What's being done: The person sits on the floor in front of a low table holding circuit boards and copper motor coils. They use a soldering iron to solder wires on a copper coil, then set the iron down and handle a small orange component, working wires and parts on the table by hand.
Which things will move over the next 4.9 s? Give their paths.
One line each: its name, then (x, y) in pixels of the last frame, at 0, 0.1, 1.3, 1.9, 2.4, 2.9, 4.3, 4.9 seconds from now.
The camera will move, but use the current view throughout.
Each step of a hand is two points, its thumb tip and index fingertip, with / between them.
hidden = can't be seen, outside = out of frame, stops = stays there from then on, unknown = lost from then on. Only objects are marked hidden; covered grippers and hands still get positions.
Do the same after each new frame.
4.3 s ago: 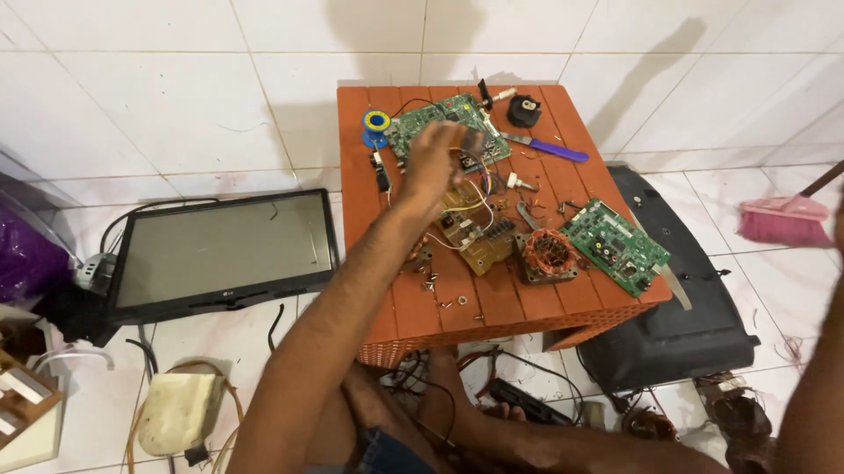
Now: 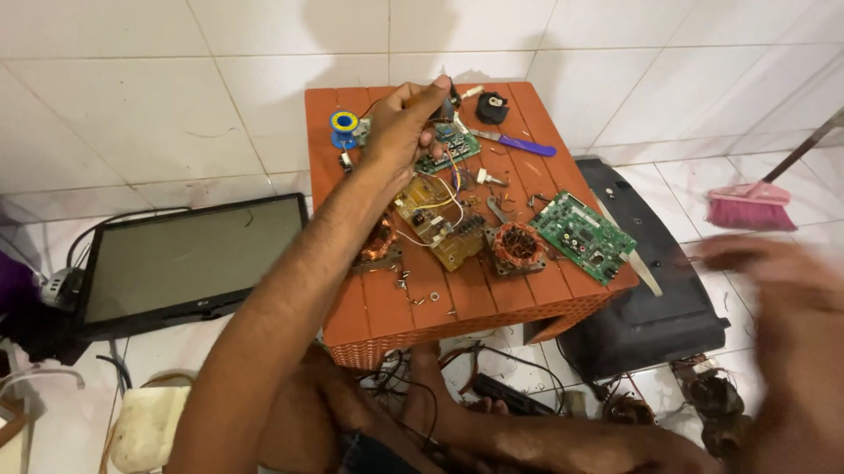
small orange and black transformer: (433, 103) (440, 105) (441, 105) (441, 115) (529, 167) hidden (513, 169) (513, 169)
left hand: (442, 85)/(437, 101) (445, 84)/(437, 102) (462, 93)/(450, 109) (447, 97)/(433, 105) (530, 148)/(528, 148) (544, 151)/(539, 156) (381, 320)/(377, 318) (333, 374)/(338, 375)
right hand: (671, 274)/(638, 277) (567, 237)/(534, 211) (503, 232)/(493, 239) unknown

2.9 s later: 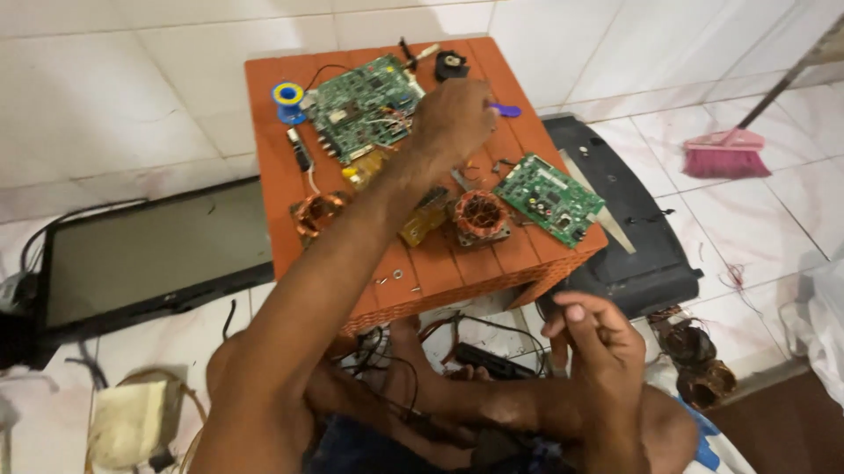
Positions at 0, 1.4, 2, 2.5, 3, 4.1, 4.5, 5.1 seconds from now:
thin copper wire strand: hidden hidden hidden hidden (491, 355) (541, 228) (527, 216) (502, 221)
left hand: (489, 110)/(485, 115) (311, 309)/(308, 306) (282, 364)/(288, 364) (259, 370)/(262, 365) (480, 378)/(490, 361) (503, 237)/(473, 183) (472, 253)/(484, 187) (454, 198)/(461, 194)
right hand: (577, 312)/(562, 300) (575, 334)/(556, 323) (358, 338)/(344, 321) (397, 326)/(363, 328) (518, 379)/(503, 372) (553, 238)/(557, 233) (542, 233)/(548, 226) (513, 228)/(522, 227)

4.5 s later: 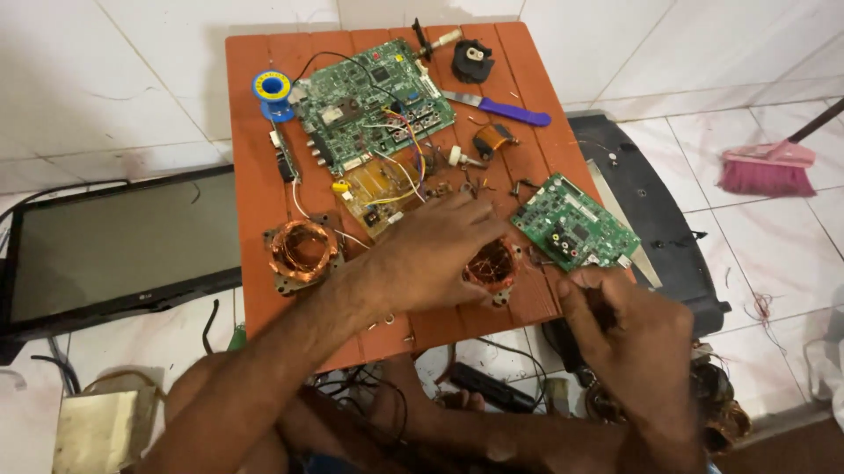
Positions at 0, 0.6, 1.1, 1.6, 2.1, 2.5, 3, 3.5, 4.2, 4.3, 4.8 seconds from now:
thin copper wire strand: (551, 267) (520, 266) (512, 263) (514, 260) (517, 263) (517, 267) (513, 251) (506, 265) (533, 261) stops
left hand: (480, 300)/(502, 225) (465, 240)/(473, 236) (466, 244)/(470, 243) (468, 245)/(471, 247) (476, 247)/(477, 243) (470, 236)/(481, 235) (478, 238)/(476, 234) (480, 233)/(469, 239) (481, 240)/(483, 237) (485, 241)/(480, 240) (491, 242)/(477, 249)
right hand: (568, 292)/(576, 284) (532, 278)/(543, 276) (526, 270)/(542, 283) (531, 275)/(538, 278) (524, 270)/(528, 278) (528, 274)/(533, 280) (530, 261)/(534, 263) (511, 269)/(507, 264) (556, 251)/(552, 258) (554, 251)/(552, 258) (551, 258)/(549, 267)

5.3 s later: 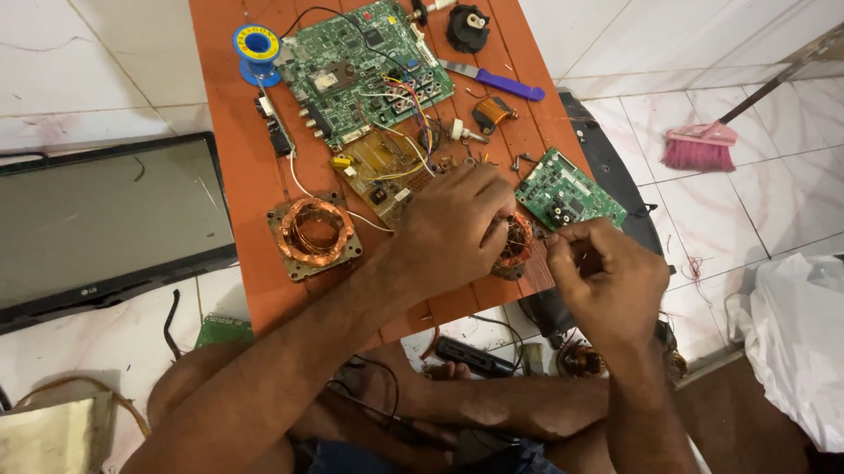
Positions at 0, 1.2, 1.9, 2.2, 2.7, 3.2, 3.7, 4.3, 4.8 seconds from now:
thin copper wire strand: (541, 237) (541, 240) (540, 238) (539, 238) (538, 237) (542, 237) (537, 250) (551, 237) (516, 254)
left hand: (504, 217)/(501, 214) (504, 210)/(510, 210) (502, 216)/(496, 219) (505, 222)/(497, 218) (503, 208)/(499, 215) (503, 220)/(501, 217) (505, 208)/(501, 213) (528, 227)/(535, 222) (522, 206)/(506, 216)
right hand: (564, 237)/(562, 242) (557, 242)/(554, 245) (555, 241)/(550, 241) (550, 241)/(546, 242) (552, 238)/(548, 247) (559, 243)/(556, 254) (544, 259)/(541, 271) (567, 245)/(563, 255) (519, 265)/(516, 267)

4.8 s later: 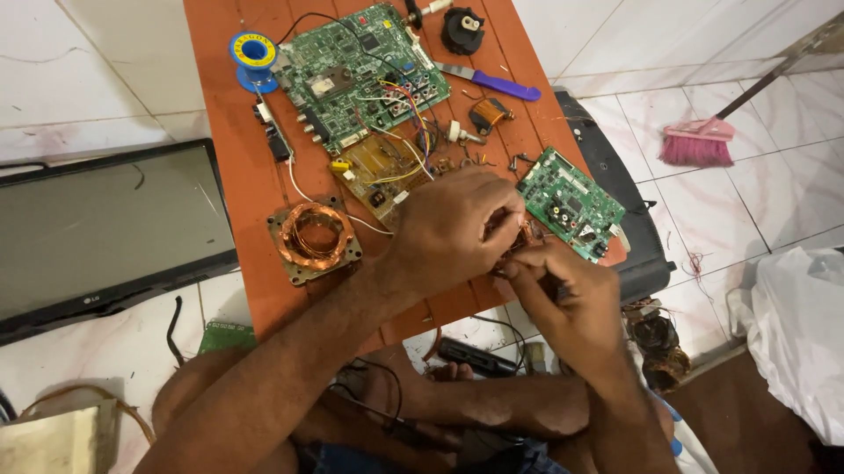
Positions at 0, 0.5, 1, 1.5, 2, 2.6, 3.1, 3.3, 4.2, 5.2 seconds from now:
thin copper wire strand: (512, 255) (521, 230) (521, 238) (520, 239) (533, 228) (523, 219) stops
left hand: (517, 208)/(501, 219) (515, 211)/(494, 225) (514, 219)/(500, 229) (513, 225)/(497, 231) (521, 229)/(509, 220) (512, 285)/(511, 201) (511, 281)/(510, 192) (511, 280)/(511, 189) (519, 276)/(504, 204) (517, 251)/(501, 213)
right hand: (515, 266)/(513, 268) (534, 246)/(533, 230) (525, 243)/(527, 240) (528, 246)/(528, 250) (542, 226)/(547, 229) (531, 223)/(528, 225) (534, 224)/(530, 227) (536, 222)/(530, 229) (531, 211)/(531, 215) (532, 209)/(533, 214)

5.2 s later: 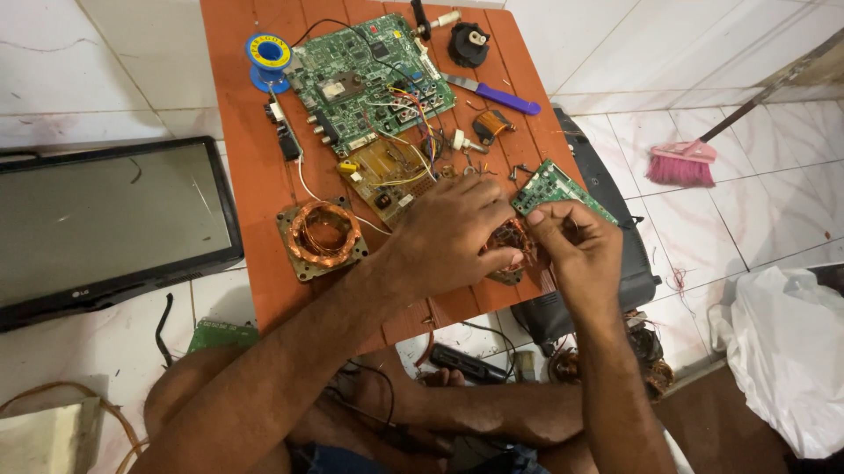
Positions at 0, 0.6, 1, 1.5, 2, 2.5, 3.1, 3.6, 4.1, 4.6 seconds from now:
left hand: (519, 255)/(504, 219) (519, 255)/(514, 228) (527, 258)/(517, 242) (515, 219)/(507, 218) (525, 215)/(511, 220) (526, 216)/(508, 221) (517, 213)/(501, 220) (522, 213)/(498, 226) (523, 215)/(499, 222) (522, 217)/(492, 224)
right hand: (534, 215)/(535, 220) (531, 208)/(533, 217) (521, 204)/(523, 211) (523, 206)/(527, 209) (518, 237)/(530, 224) (515, 234)/(529, 224) (525, 227)/(526, 223) (529, 223)/(526, 220) (524, 231)/(530, 223) (525, 229)/(524, 222)

